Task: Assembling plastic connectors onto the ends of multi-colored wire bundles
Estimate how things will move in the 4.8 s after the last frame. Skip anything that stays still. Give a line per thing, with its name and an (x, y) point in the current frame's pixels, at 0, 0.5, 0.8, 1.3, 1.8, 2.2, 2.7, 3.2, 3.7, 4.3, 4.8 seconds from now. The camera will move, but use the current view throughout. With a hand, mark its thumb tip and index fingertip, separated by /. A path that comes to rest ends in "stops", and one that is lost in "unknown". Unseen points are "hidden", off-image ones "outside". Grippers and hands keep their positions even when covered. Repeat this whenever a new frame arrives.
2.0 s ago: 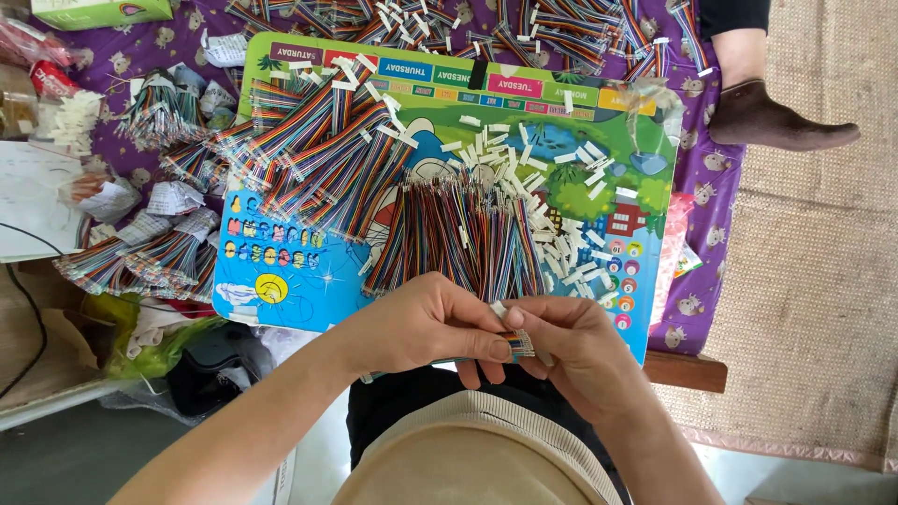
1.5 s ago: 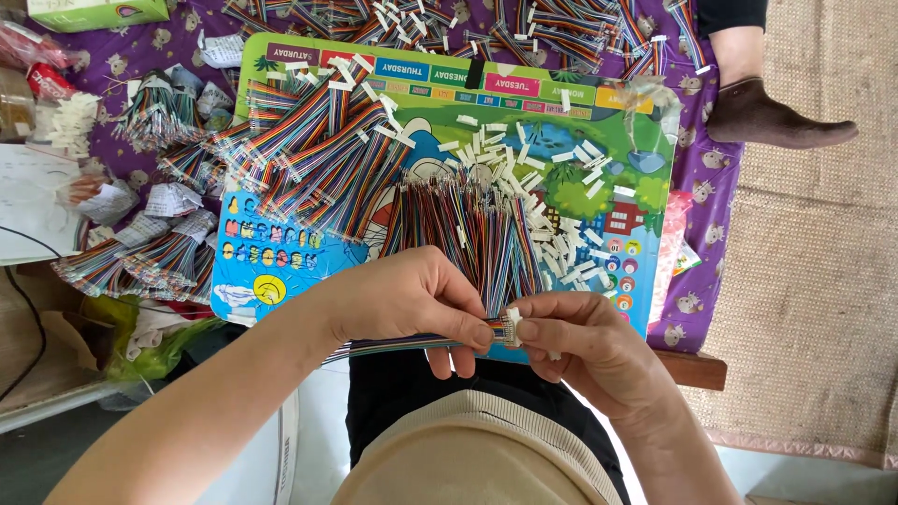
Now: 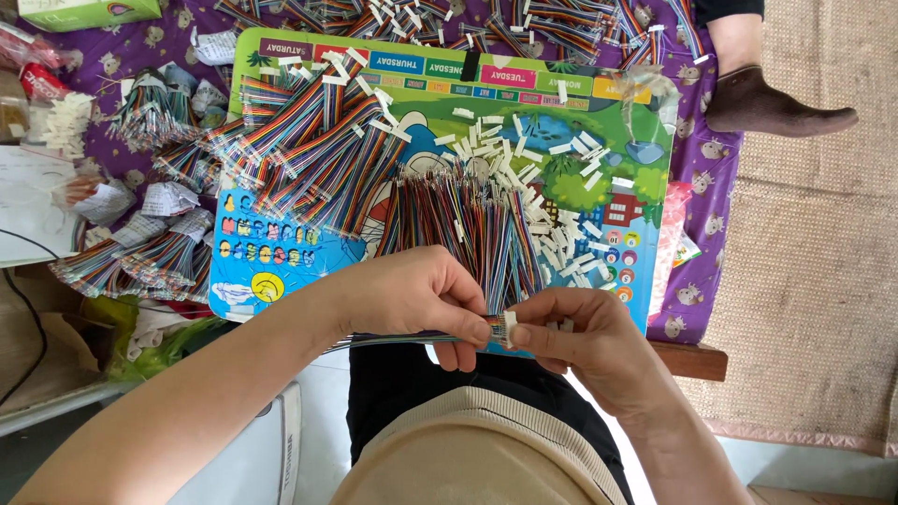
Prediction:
rainbow ribbon wire bundle: (414, 338) (418, 336) (418, 343) (416, 346) (414, 342) (420, 325) (420, 320) (426, 308) (429, 295) (430, 284) (428, 288)
white plastic connector: (509, 327) (512, 333) (506, 331) (501, 327) (496, 336) (503, 322) (508, 313) (521, 302) (528, 296) stops
left hand: (492, 338)/(482, 351) (496, 345)/(483, 358) (489, 343)/(478, 359) (491, 338)/(480, 354) (483, 344)/(463, 368) (492, 327)/(466, 353) (493, 326)/(495, 310) (478, 305)/(476, 317) (493, 301)/(489, 309) (499, 298)/(491, 301) (505, 310)/(497, 304)
right hand: (512, 336)/(508, 326) (520, 342)/(513, 332) (506, 336)/(504, 331) (501, 332)/(503, 326) (494, 342)/(495, 340) (506, 329)/(506, 322) (510, 317)/(512, 318) (521, 307)/(523, 300) (530, 301)/(530, 295) stops

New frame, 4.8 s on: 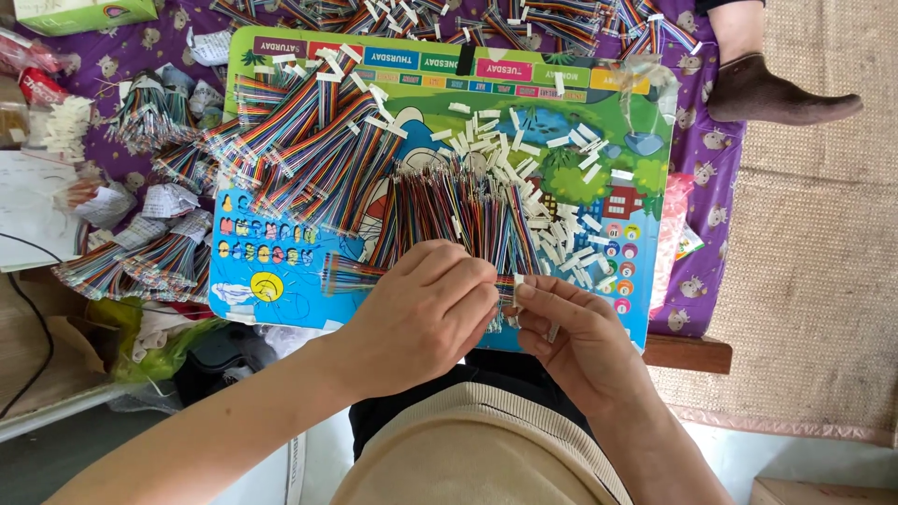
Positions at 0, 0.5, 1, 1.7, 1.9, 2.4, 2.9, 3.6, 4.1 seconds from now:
rainbow ribbon wire bundle: (420, 282) (420, 288) (419, 298) (414, 291) (420, 292) (391, 250) hidden hidden hidden
white plastic connector: (518, 288) (518, 291) (516, 294) (511, 296) (515, 298) (483, 245) hidden hidden hidden
rainbow ribbon wire bundle: hidden hidden hidden hidden hidden hidden hidden (497, 261) (501, 239)
left hand: (496, 303)/(488, 297) (490, 300)/(488, 294) (484, 308)/(484, 310) (488, 309)/(501, 305) (502, 309)/(501, 301) (443, 244)/(436, 261) (464, 254)/(460, 256) (494, 290)/(481, 311) (529, 294)/(545, 299)
right hand: (522, 291)/(521, 291) (523, 297)/(521, 293) (519, 300)/(512, 298) (518, 303)/(512, 301) (516, 305)/(511, 303) (517, 285)/(512, 285) (546, 272)/(547, 274) (500, 306)/(508, 326) (512, 324)/(542, 356)

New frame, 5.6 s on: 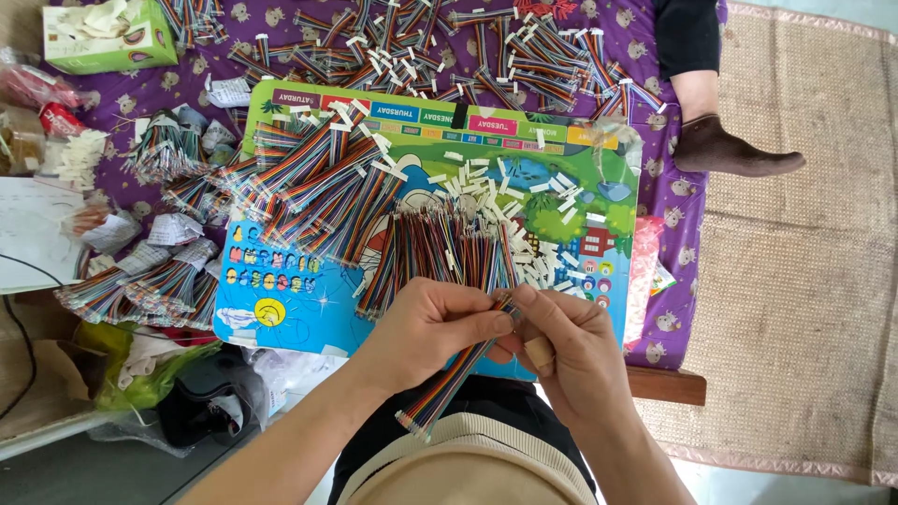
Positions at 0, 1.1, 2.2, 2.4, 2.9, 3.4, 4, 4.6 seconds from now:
rainbow ribbon wire bundle: (457, 368) (438, 365) (424, 382) (421, 379) (403, 364) stops
white plastic connector: hidden hidden (501, 328) (488, 335) (494, 349) (492, 353) (494, 355) (494, 343)
left hand: (512, 324)/(519, 338) (496, 324)/(504, 332) (490, 366)/(492, 379) (486, 372)/(491, 383) (478, 367)/(469, 381) (474, 365)/(464, 377) (477, 371)/(462, 376) (483, 354)/(479, 375)
right hand: (522, 292)/(530, 343) (514, 293)/(535, 356) (507, 336)/(494, 306) (495, 348)/(482, 341) (505, 353)/(492, 335) (504, 360)/(495, 340) (500, 362)/(493, 349) (497, 350)/(495, 341)

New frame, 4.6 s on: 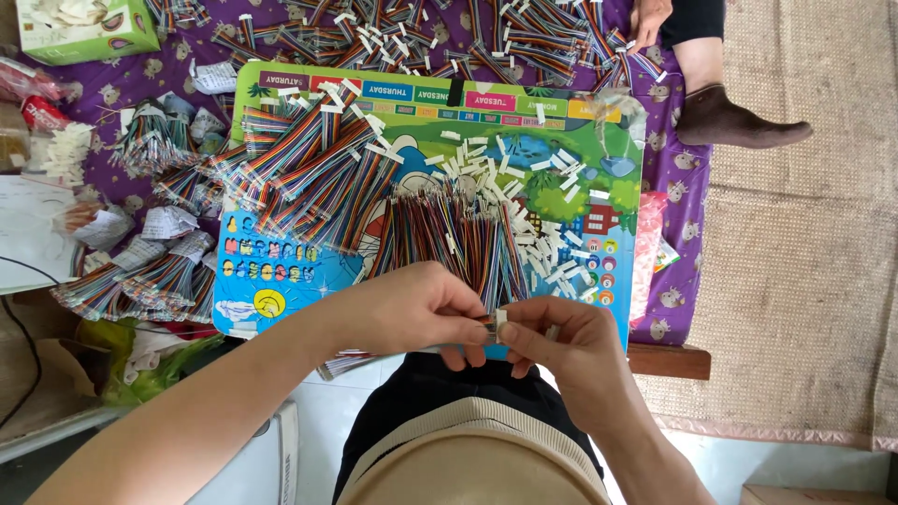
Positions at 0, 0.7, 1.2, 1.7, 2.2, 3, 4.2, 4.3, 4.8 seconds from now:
rainbow ribbon wire bundle: (407, 345) (418, 323) (368, 244) hidden hidden hidden hidden hidden hidden
white plastic connector: (500, 324) (502, 312) (448, 233) hidden hidden hidden hidden hidden hidden
rainbow ribbon wire bundle: hidden hidden hidden (488, 276) (499, 245) (461, 336) (453, 362) (450, 362) (445, 346)
left hand: (490, 336)/(485, 357) (494, 323)/(479, 346) (429, 243)/(428, 266) (480, 318)/(463, 338) (522, 308)/(534, 319) (517, 295)/(516, 297) (512, 314)/(511, 321) (509, 312)/(508, 320) (495, 300)/(504, 310)
right hand: (503, 332)/(501, 322) (504, 318)/(503, 312) (518, 296)/(515, 291) (510, 318)/(506, 332) (509, 320)/(543, 354) (520, 252)/(505, 280) (526, 276)/(507, 307) (525, 276)/(507, 314) (535, 287)/(490, 270)

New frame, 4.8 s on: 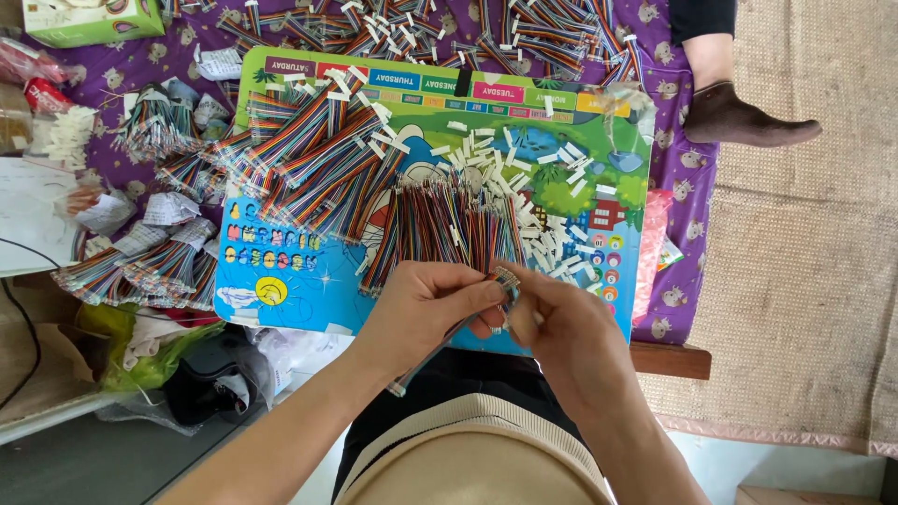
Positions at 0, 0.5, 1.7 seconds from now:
rainbow ribbon wire bundle: (448, 337) (435, 363) (408, 349)
white plastic connector: hidden (508, 321) (501, 343)
left hand: (499, 291)/(507, 301) (499, 333)/(507, 346) (485, 353)/(469, 367)
right hand: (539, 279)/(494, 261) (520, 326)/(517, 309) (511, 349)/(498, 331)

